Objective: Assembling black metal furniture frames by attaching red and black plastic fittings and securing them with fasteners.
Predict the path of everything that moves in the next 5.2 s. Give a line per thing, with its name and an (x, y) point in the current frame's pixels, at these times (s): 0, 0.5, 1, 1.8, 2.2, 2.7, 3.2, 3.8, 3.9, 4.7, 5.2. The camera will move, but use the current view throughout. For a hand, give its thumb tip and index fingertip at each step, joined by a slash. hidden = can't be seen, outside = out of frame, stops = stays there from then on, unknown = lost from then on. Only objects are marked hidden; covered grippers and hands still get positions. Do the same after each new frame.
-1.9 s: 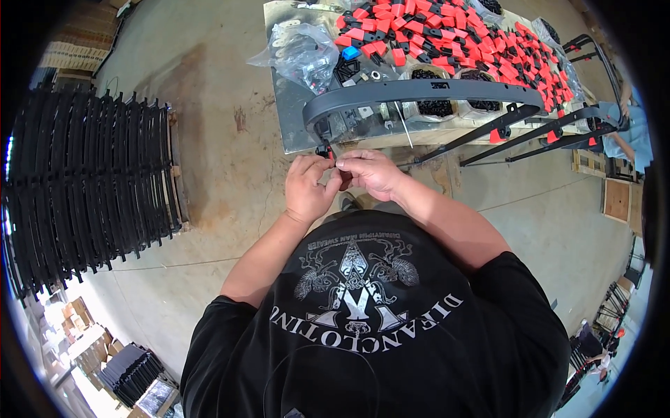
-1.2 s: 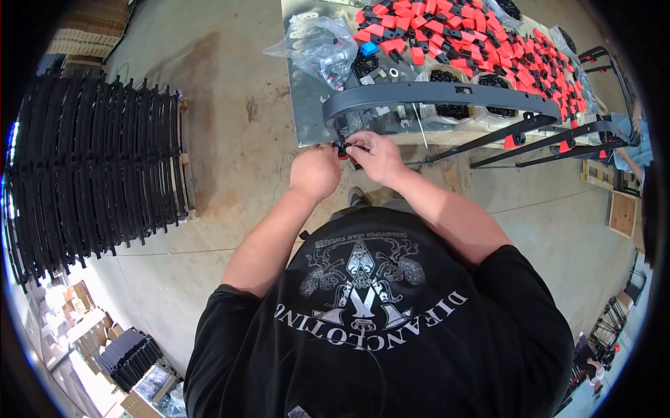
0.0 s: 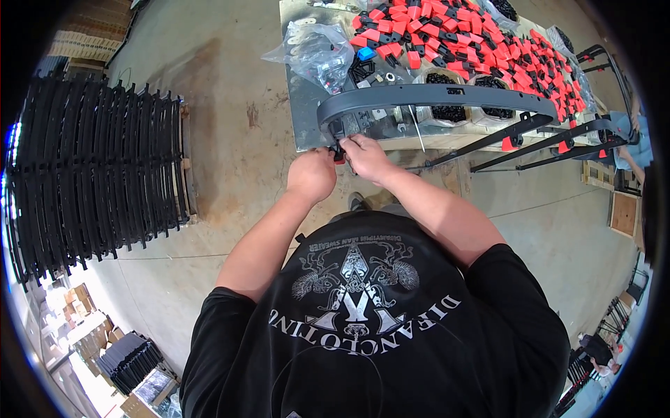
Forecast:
yellow and black T-handle tool: (415, 121) (415, 121) (415, 121) hidden hidden (407, 156) (369, 165) (304, 160) stops
silver ratchet wrench: hidden hidden hidden hidden hidden (407, 152) (438, 158) (439, 175) (436, 180) (369, 163) (350, 189)
left hand: (331, 155)/(325, 161) (330, 155)/(324, 162) (330, 156)/(324, 162) (328, 155)/(321, 158) (326, 158)/(320, 159) (344, 161)/(331, 152) (361, 176)/(352, 160) (301, 151)/(294, 155) (305, 148)/(298, 153) (314, 144)/(306, 143) (322, 144)/(315, 151)
right hand: (344, 137)/(344, 152) (343, 146)/(345, 159) (343, 142)/(344, 153) (389, 116)/(394, 115) (392, 116)/(397, 112) (404, 172)/(398, 164) (432, 178)/(431, 167) (431, 187)/(434, 189) (427, 193)/(431, 197) (364, 174)/(372, 173) (337, 170)/(337, 177)

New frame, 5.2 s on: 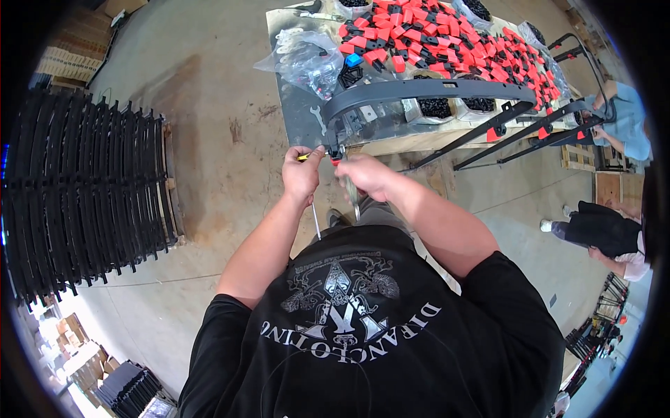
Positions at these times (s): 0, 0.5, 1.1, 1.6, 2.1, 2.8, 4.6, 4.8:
yellow and black T-handle tool: (308, 158) (306, 160) (306, 160) (307, 159) (307, 159) (309, 157) (285, 183) (360, 176)
silver ratchet wrench: (351, 189) (343, 193) (345, 192) (344, 158) (348, 192) (346, 163) (438, 197) (435, 176)
left hand: (320, 147)/(312, 155) (316, 151)/(310, 158) (316, 150)/(310, 157) (322, 148)/(314, 155) (319, 150)/(311, 156) (320, 149)/(311, 155) (303, 178)/(300, 184) (359, 187)/(359, 196)
right hand: (337, 171)/(336, 178) (338, 170)/(341, 176) (337, 169)/(342, 176) (345, 173)/(349, 170) (338, 178)/(340, 182) (344, 183)/(349, 182) (434, 212)/(433, 207) (434, 187)/(434, 173)

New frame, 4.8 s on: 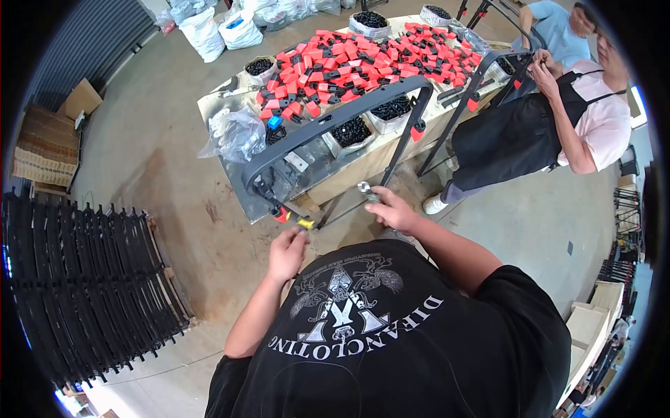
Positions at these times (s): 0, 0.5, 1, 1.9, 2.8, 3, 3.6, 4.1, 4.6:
yellow and black T-handle tool: (301, 223) (417, 149) (430, 121) (417, 126) (422, 126) stops
silver ratchet wrench: (371, 195) (389, 155) (410, 168) (418, 149) (405, 154) (418, 156) (401, 134) (410, 156) (410, 152)
left hand: (304, 232)/(307, 239) (400, 160)/(397, 161) (411, 139)/(402, 138) (421, 133)/(420, 135) (413, 154)/(405, 158) (423, 145)/(420, 152) (422, 137)/(424, 143) (419, 153)/(412, 158) (423, 150)/(418, 158)
right hand: (371, 206)/(370, 194) (414, 155)/(401, 151) (432, 119)/(428, 123) (419, 119)/(416, 128) (419, 115)/(419, 131) (419, 118)/(416, 128) (418, 125)/(421, 130) stops

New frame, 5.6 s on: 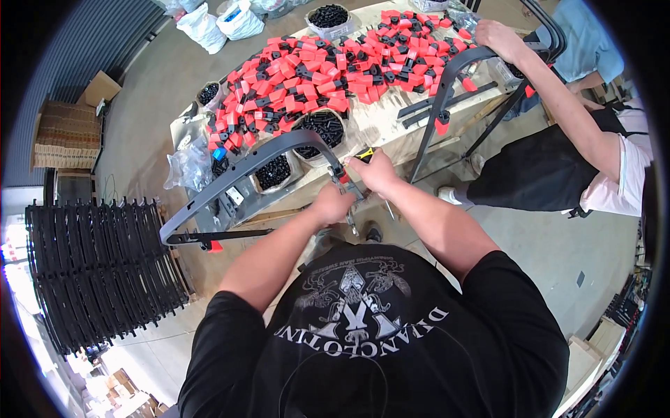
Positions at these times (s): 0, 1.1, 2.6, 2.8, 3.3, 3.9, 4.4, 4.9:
black metal U-shaped frame: (242, 169) (242, 169) (242, 169) (242, 169) (242, 169) (248, 173) (226, 188) (222, 189)
yellow and black T-handle tool: (363, 156) (364, 158) (381, 185) (300, 199) (264, 159) stops
silver ratchet wrench: (348, 212) (345, 198) hidden hidden (262, 171) stops
left hand: (346, 187)/(341, 191) (351, 195)/(333, 192) (285, 212)/(270, 205) (292, 262)/(289, 258) (244, 264)/(240, 260) (221, 234)/(217, 237) (226, 237)/(228, 245) (216, 233)/(221, 241)
right hand: (347, 161)/(366, 157) (358, 186)/(367, 179) (397, 193)/(396, 193) (326, 209)/(331, 213) (324, 207)/(337, 195) (367, 157)/(378, 161) (358, 156)/(352, 166) (341, 161)/(353, 173)

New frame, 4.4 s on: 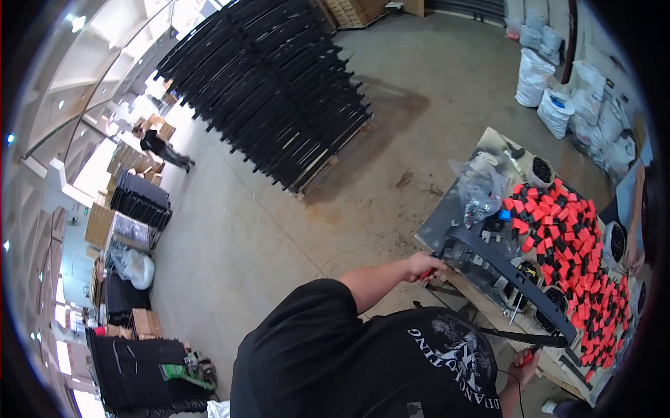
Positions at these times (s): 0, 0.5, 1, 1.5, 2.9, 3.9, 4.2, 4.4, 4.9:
black metal U-shaped frame: (510, 272) (513, 273) (522, 273) (512, 284) (513, 282) (550, 307) stops
red and black plastic fitting: (428, 273) (431, 267) (434, 262) (433, 262) (440, 261) stops
small red and black switch: hidden hidden hidden hidden hidden hidden (505, 210) (512, 254) (520, 267)
left hand: (446, 268)/(438, 273) (451, 260)/(444, 269) (441, 270)/(437, 250) (436, 272)/(438, 252) (426, 256)/(434, 244) (489, 183)/(484, 177) (505, 213)/(506, 206) (508, 258)/(518, 249) (511, 283)/(523, 263)
right hand: (540, 352)/(532, 350) (540, 349)/(535, 363) (533, 355)/(535, 362) (524, 360)/(525, 368) (560, 230)/(562, 227) (537, 245)/(539, 241) stops

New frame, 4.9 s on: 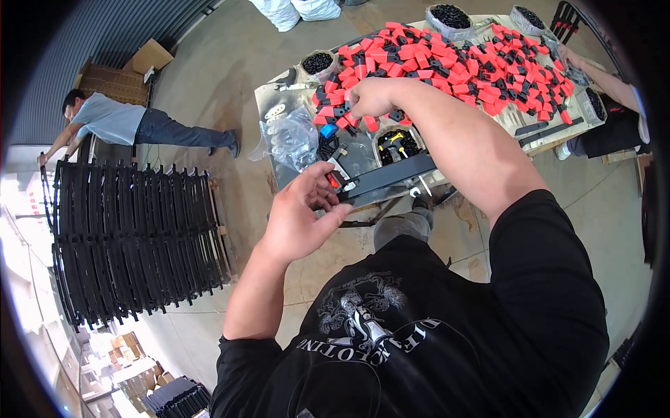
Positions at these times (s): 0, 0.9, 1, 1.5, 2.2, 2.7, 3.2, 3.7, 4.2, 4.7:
left hand: (345, 201)/(334, 172) (349, 193)/(342, 183) (347, 191)/(340, 181) (352, 202)/(338, 171) (401, 165)/(387, 165) (405, 154)/(400, 140) (391, 142)/(385, 132) (323, 187)/(328, 173) (333, 191)/(335, 174) (347, 194)/(346, 179)

